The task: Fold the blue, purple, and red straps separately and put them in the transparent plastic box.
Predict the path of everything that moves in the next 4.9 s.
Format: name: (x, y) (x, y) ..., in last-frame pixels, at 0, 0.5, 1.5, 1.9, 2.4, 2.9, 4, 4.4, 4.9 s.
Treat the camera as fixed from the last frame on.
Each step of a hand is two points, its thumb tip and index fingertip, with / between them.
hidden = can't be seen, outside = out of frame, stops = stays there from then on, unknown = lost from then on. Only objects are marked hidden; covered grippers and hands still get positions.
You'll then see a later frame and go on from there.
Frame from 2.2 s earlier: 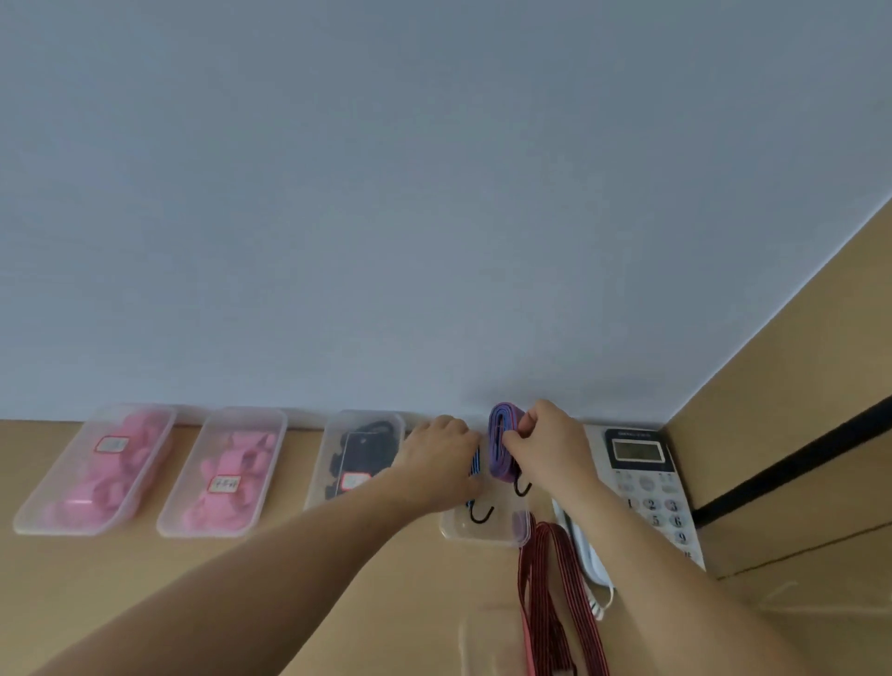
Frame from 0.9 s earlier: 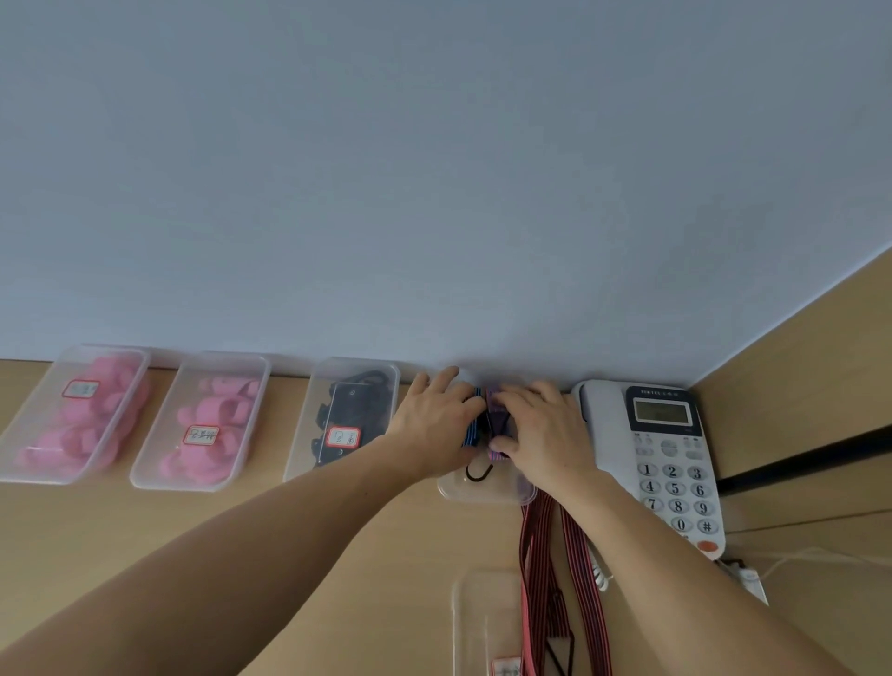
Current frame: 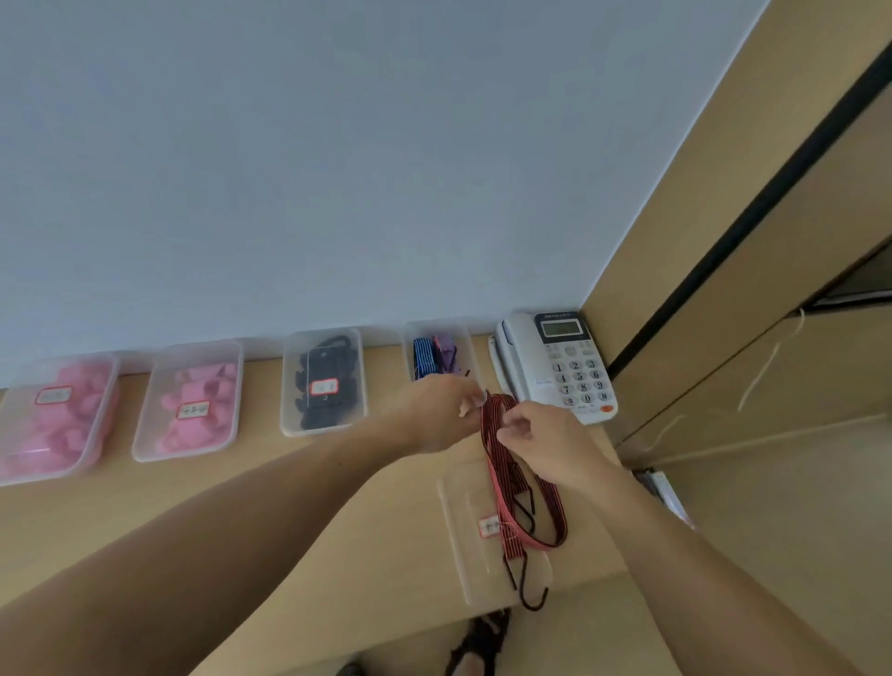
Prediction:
red striped strap with hooks: (513, 477) (509, 476) (531, 479) (543, 462) (608, 481) (684, 425) (657, 393) (674, 382) (680, 328)
left hand: (478, 409)/(480, 402) (473, 468)/(477, 457) (500, 468)/(500, 453) (529, 445)/(534, 409) (617, 389)/(609, 399) (700, 316)/(688, 361) (654, 280)/(651, 265) (662, 294)/(662, 285) (662, 271)/(660, 283)
right hand: (501, 430)/(503, 421) (512, 482)/(522, 497) (523, 491)/(540, 502) (576, 425)/(569, 425) (624, 362)/(626, 388) (716, 311)/(693, 305) (660, 311)/(640, 353) (730, 283)/(633, 349) (700, 303)/(679, 348)

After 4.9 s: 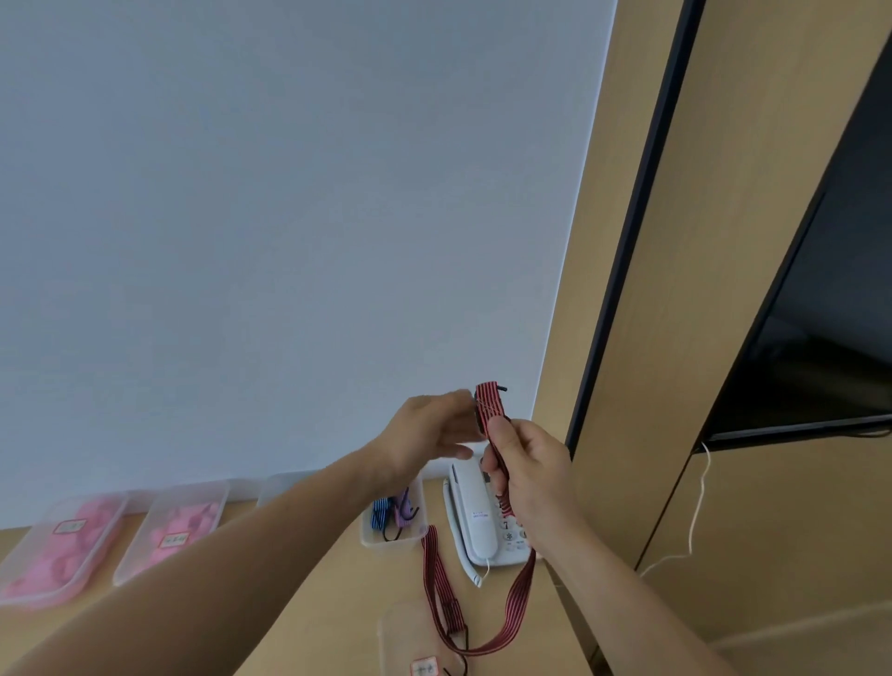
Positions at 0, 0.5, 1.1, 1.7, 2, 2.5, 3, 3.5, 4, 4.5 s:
red striped strap with hooks: (496, 439) (481, 428) (488, 449) (473, 398) (467, 407) (480, 441) (475, 439) (474, 388) (461, 374) (476, 384)
left hand: (474, 402)/(490, 411) (473, 401)/(473, 394) (459, 421)/(463, 420) (476, 404)/(483, 408) (463, 398)/(470, 402) (466, 405)/(469, 386) (417, 417)/(457, 380) (453, 384)/(473, 386) (463, 371)/(458, 352) (465, 360)/(471, 327)
right hand: (492, 419)/(486, 450) (489, 424)/(472, 460) (486, 399)/(465, 445) (475, 425)/(468, 451) (469, 448)/(459, 445) (479, 418)/(452, 438) (472, 414)/(444, 431) (477, 400)/(473, 433) (471, 425)/(460, 426) (488, 355)/(454, 389)

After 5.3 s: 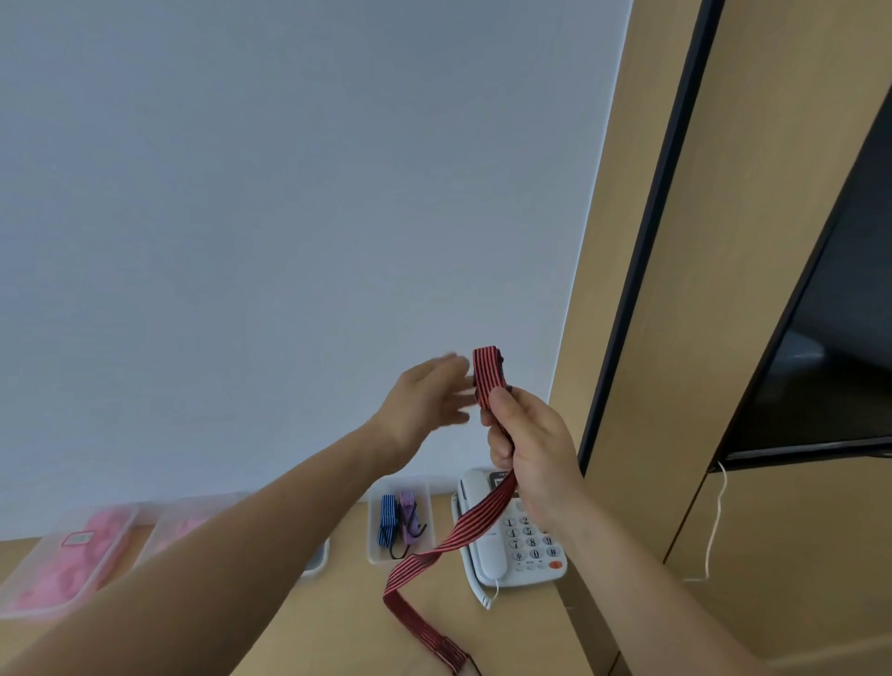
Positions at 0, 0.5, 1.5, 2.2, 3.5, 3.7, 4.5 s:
red striped strap with hooks: (489, 379) (471, 368) (471, 384) (480, 403) (450, 334) (437, 335) (478, 385)
left hand: (474, 367)/(488, 371) (464, 368)/(462, 362) (471, 378)/(487, 413) (459, 386)/(475, 357) (452, 339)/(454, 339) (436, 334)/(448, 344) (466, 381)/(461, 351)
right hand: (491, 390)/(479, 408) (485, 421)/(474, 422) (477, 384)/(467, 427) (494, 382)/(468, 427) (482, 377)/(469, 395) (479, 383)/(469, 403) (496, 371)/(452, 418)

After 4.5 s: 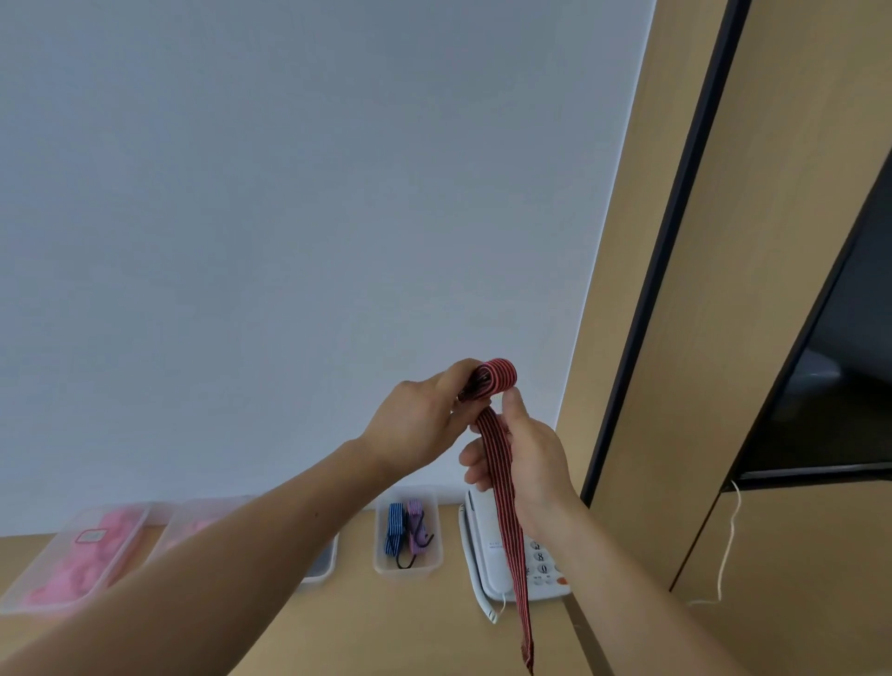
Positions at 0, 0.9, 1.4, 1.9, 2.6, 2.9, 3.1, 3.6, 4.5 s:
red striped strap with hooks: (492, 397) (475, 371) (490, 431) (466, 372) (492, 416) (487, 398) (476, 393) (475, 376) (478, 397)
left hand: (480, 392)/(475, 363) (479, 380)/(470, 353) (468, 408)/(490, 380) (471, 378)/(469, 377) (470, 412)/(494, 371) (460, 404)/(454, 347) (478, 377)/(488, 416) (481, 377)/(480, 387) (469, 409)/(477, 367)
right hand: (511, 383)/(465, 429) (485, 402)/(477, 442) (501, 385)/(467, 435) (476, 402)/(472, 435) (518, 381)/(473, 433) (501, 385)/(476, 422) (482, 395)/(467, 435) (483, 397)/(458, 417) (491, 400)/(451, 432)

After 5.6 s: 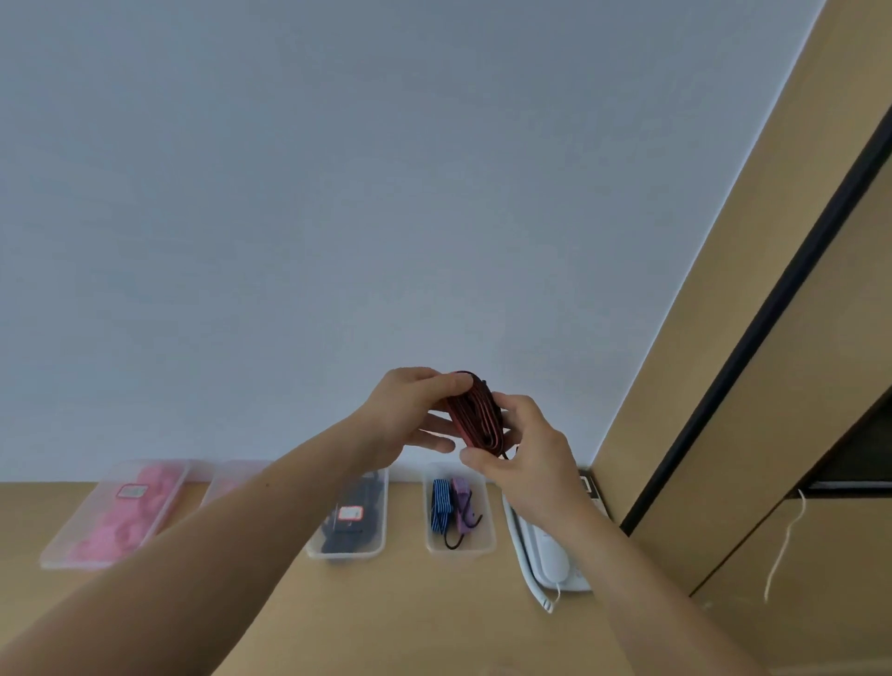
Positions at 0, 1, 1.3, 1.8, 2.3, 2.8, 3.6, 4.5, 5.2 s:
red striped strap with hooks: (477, 413) (450, 434) (462, 460) (455, 531) (457, 540) stops
left hand: (468, 385)/(466, 399) (437, 400)/(443, 418) (446, 436)/(456, 450) (442, 529)/(439, 505) (447, 537)/(449, 511) (448, 543)/(448, 490) (443, 517)/(439, 511) (449, 516)/(451, 499) (448, 520)/(453, 498)
right hand: (461, 453)/(483, 399) (463, 445)/(460, 416) (476, 468)/(468, 442) (462, 531)/(446, 510) (459, 547)/(455, 525) (466, 502)/(452, 496) (462, 491)/(462, 489) (463, 527)/(464, 521) (464, 528)/(465, 522)

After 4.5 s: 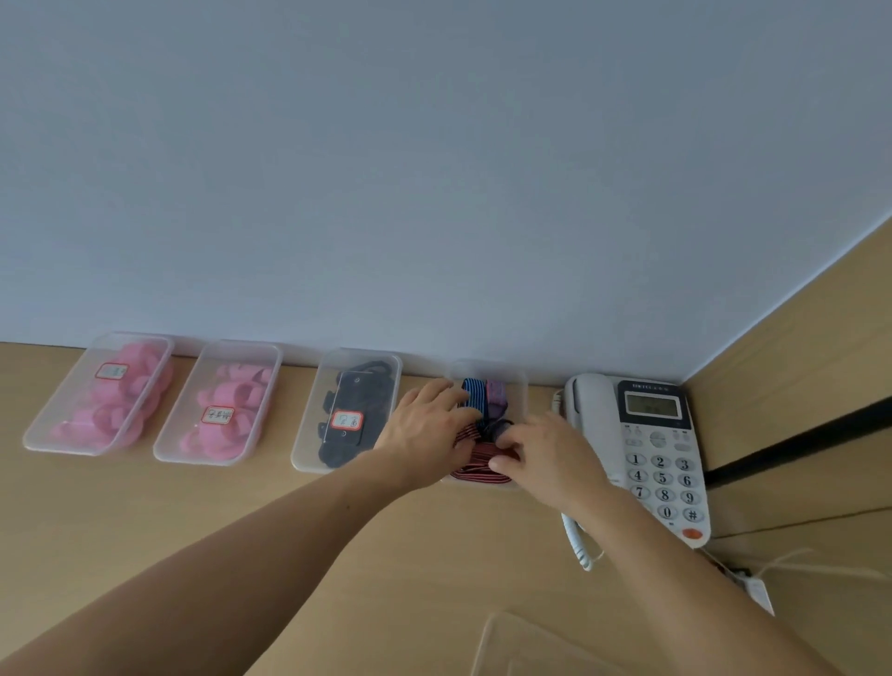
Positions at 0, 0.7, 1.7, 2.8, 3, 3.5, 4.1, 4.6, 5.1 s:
transparent plastic lid with label: (537, 650) (537, 650) outside (508, 627) (501, 566) (479, 434) (487, 430) (490, 431) (493, 434)
left hand: (470, 435)/(478, 410) (469, 441)/(481, 410) (465, 668)/(480, 611) (461, 583)/(445, 561) (452, 559)/(448, 503) (436, 401)/(444, 397) (444, 395)/(449, 374) (452, 399)/(445, 362) (508, 416)/(483, 373)
right hand: (489, 451)/(492, 440) (488, 454)/(493, 441) outside/(516, 670) (551, 646)/(569, 609) (547, 577)/(553, 567) (504, 416)/(510, 425) (514, 401)/(526, 415) (530, 395)/(536, 405) (530, 391)/(535, 402)

